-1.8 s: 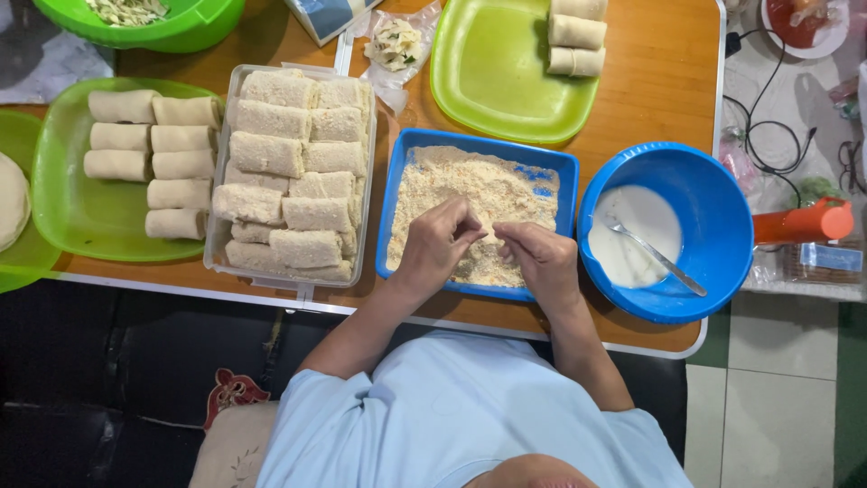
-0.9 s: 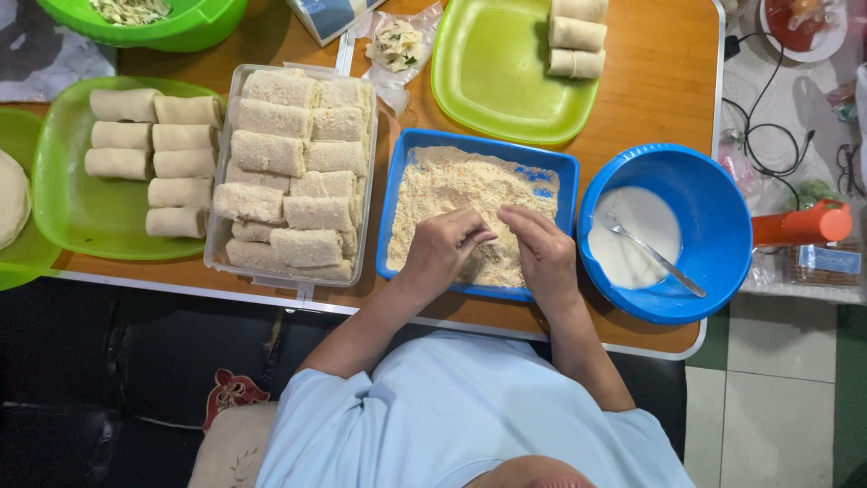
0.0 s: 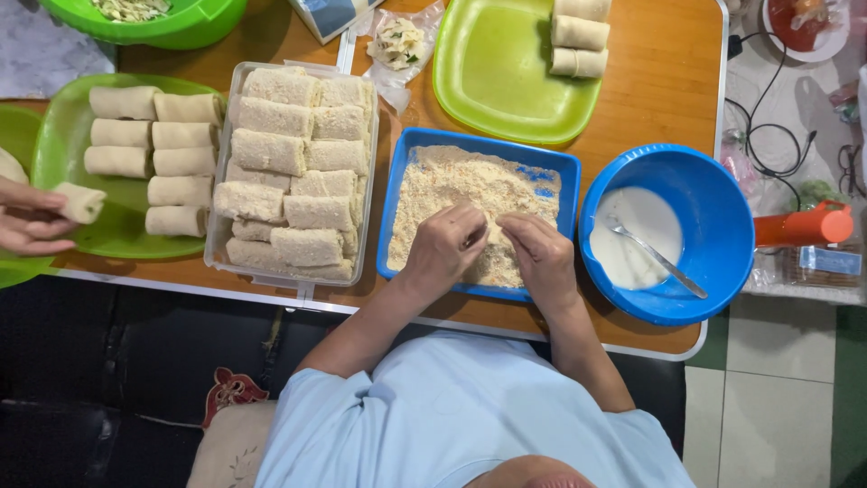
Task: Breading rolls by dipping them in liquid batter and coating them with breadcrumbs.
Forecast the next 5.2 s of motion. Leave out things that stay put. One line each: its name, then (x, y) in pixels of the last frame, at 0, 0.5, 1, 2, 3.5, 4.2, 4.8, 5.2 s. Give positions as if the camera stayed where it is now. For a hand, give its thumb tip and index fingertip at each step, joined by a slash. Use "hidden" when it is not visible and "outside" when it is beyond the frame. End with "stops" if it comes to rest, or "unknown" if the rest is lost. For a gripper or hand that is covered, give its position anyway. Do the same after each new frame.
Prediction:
left hand: (486, 233)/(475, 234) (481, 229)/(489, 211) (489, 237)/(489, 227) (482, 225)/(483, 218) (477, 230)/(492, 201) (493, 236)/(491, 222) (495, 238)/(500, 230) (497, 245)/(500, 244)
right hand: (502, 230)/(500, 220) (519, 234)/(510, 231) (496, 240)/(498, 232) (508, 231)/(508, 223) (518, 229)/(512, 210) (506, 232)/(503, 217) (511, 231)/(496, 207) (523, 236)/(509, 206)

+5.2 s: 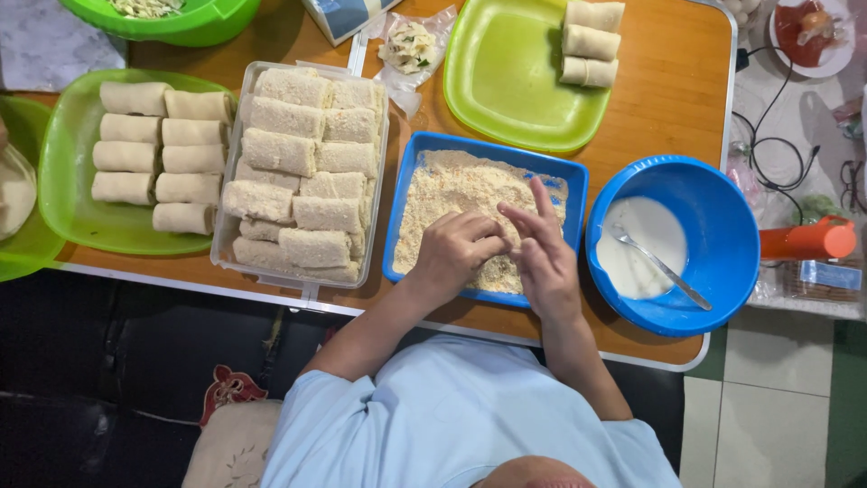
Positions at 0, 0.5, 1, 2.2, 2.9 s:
left hand: (501, 248)/(503, 247) (507, 249)/(500, 244) (498, 233)/(480, 242) (493, 242)/(497, 233) (483, 257)/(496, 190)
right hand: (526, 240)/(513, 211) (521, 245)/(509, 219) (506, 241)/(504, 228) (508, 241)/(508, 225) (488, 250)/(481, 213)

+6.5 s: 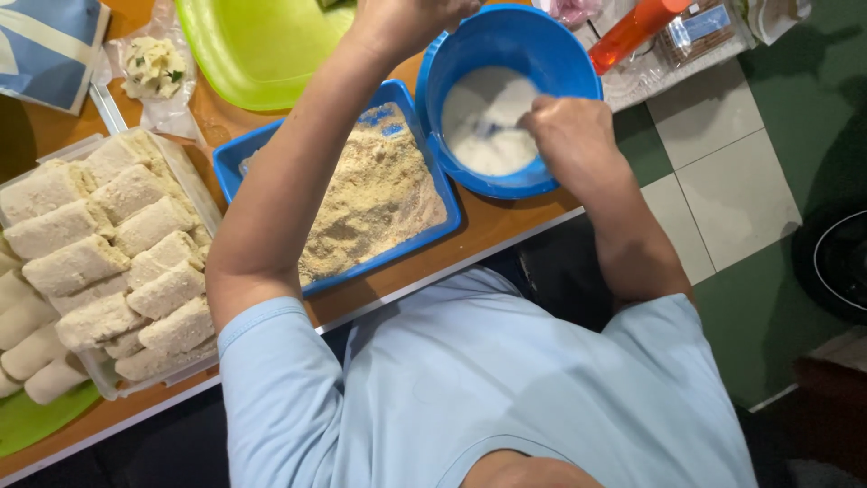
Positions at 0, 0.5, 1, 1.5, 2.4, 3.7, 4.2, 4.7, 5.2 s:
metal fork: (522, 126) (548, 147) (541, 115) (545, 85) (548, 87) (560, 94) (576, 92) (539, 83) (540, 88)
uncoated pastry roll: hidden (477, 4) (471, 22) (469, 32) (465, 33) (466, 96) (489, 116) (472, 106) (472, 106)
left hand: outside/(466, 6) (471, 27)/(453, 11) (462, 43)/(456, 17) (460, 54)/(459, 26) (451, 50)/(453, 25) (463, 94)/(456, 84) (482, 102)/(488, 88) (448, 29)/(452, 26) (448, 45)/(449, 42)
right hand: (547, 131)/(524, 125) (578, 143)/(560, 145) (572, 120)/(550, 118) (580, 88)/(578, 90) (571, 93)/(561, 85) (591, 103)/(588, 101) (611, 107)/(606, 107) (568, 90)/(563, 88) (566, 95)/(561, 86)

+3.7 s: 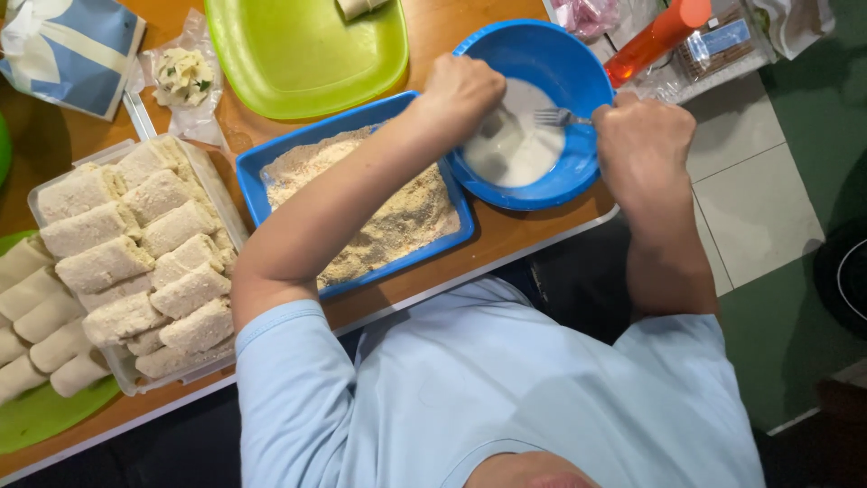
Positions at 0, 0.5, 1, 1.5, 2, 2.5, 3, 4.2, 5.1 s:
metal fork: (580, 121) (595, 120) (559, 110) (560, 114) (547, 127) (526, 169) (527, 142) (547, 133) (539, 124)
uncoated pastry roll: (488, 119) (509, 138) (493, 128) (493, 128) (494, 130) (483, 154) (508, 137) (490, 142) (515, 114)
left hand: (485, 116)/(477, 106) (502, 124)/(509, 110) (472, 55)/(477, 53) (472, 70)/(472, 67) stops
right hand: (611, 130)/(608, 128) (631, 134)/(626, 134) (588, 116)/(583, 114) (586, 120)/(582, 112) (578, 133)/(567, 128) (562, 182)/(549, 175) (558, 159)/(549, 153) (575, 139)/(572, 136) (578, 148)/(574, 132)

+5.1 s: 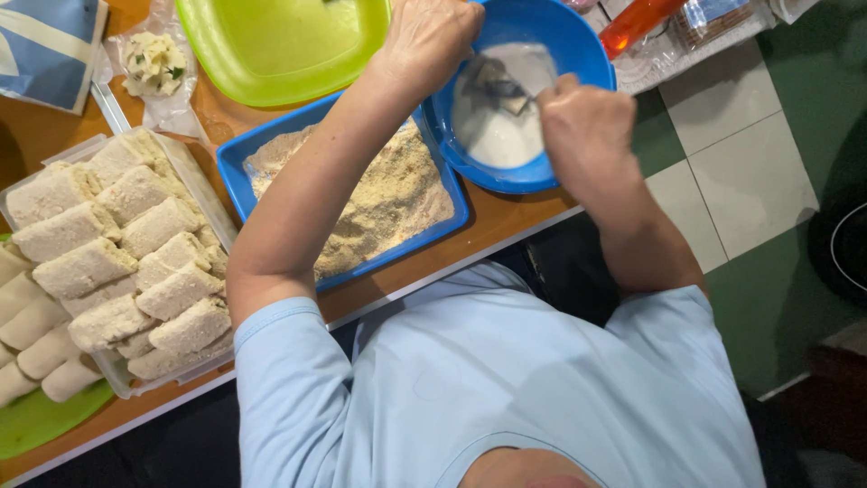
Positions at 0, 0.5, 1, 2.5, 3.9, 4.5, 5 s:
metal fork: (528, 96) (578, 80) (541, 98) (551, 101) (532, 133) (538, 134) (549, 110)
uncoated pastry roll: (503, 87) (501, 90) (488, 106) (485, 105) (481, 150) (486, 151) (494, 156)
left hand: (459, 41)/(458, 35) (464, 44)/(456, 35) (459, 42)/(454, 35) (467, 47)/(463, 38) (477, 136)/(477, 129) (469, 141)/(472, 133) (489, 141)/(485, 143)
right hand: (570, 121)/(566, 103) (608, 79)/(607, 83) (562, 103)/(562, 103) (565, 101)/(561, 96) (558, 131)/(543, 125) (575, 130)/(559, 122) (574, 113)/(574, 105)

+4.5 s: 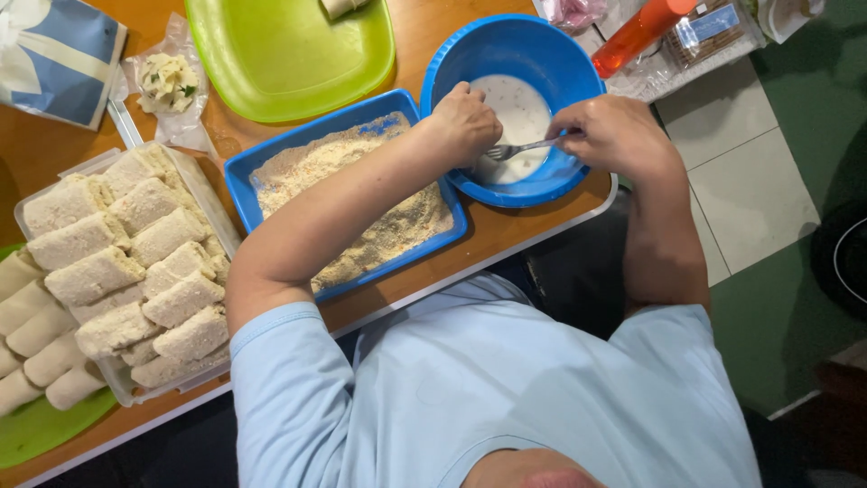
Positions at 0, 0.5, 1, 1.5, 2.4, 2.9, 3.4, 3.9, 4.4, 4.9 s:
metal fork: (534, 145) (544, 123) (524, 116) (509, 121) (523, 110) hidden hidden hidden hidden hidden
uncoated pastry roll: (484, 163) (492, 167) (497, 168) (494, 170) (487, 140) (496, 126) (513, 114) (523, 99) stops
left hand: (467, 152)/(471, 144) (486, 153)/(483, 154) (492, 155)/(490, 162) (485, 162)/(487, 159) (499, 158)/(499, 129) (504, 146)/(503, 113) (510, 120)/(514, 95) (516, 104)/(525, 66) (520, 105)/(530, 70) (517, 102)/(532, 71)
right hand: (569, 142)/(554, 134) (567, 125)/(567, 118) (546, 118)/(544, 118) (531, 128)/(532, 122) (537, 113)/(536, 104) (515, 145)/(522, 102) (512, 147)/(519, 110) (517, 135)/(525, 107) (511, 134)/(521, 114) (513, 129)/(523, 109)

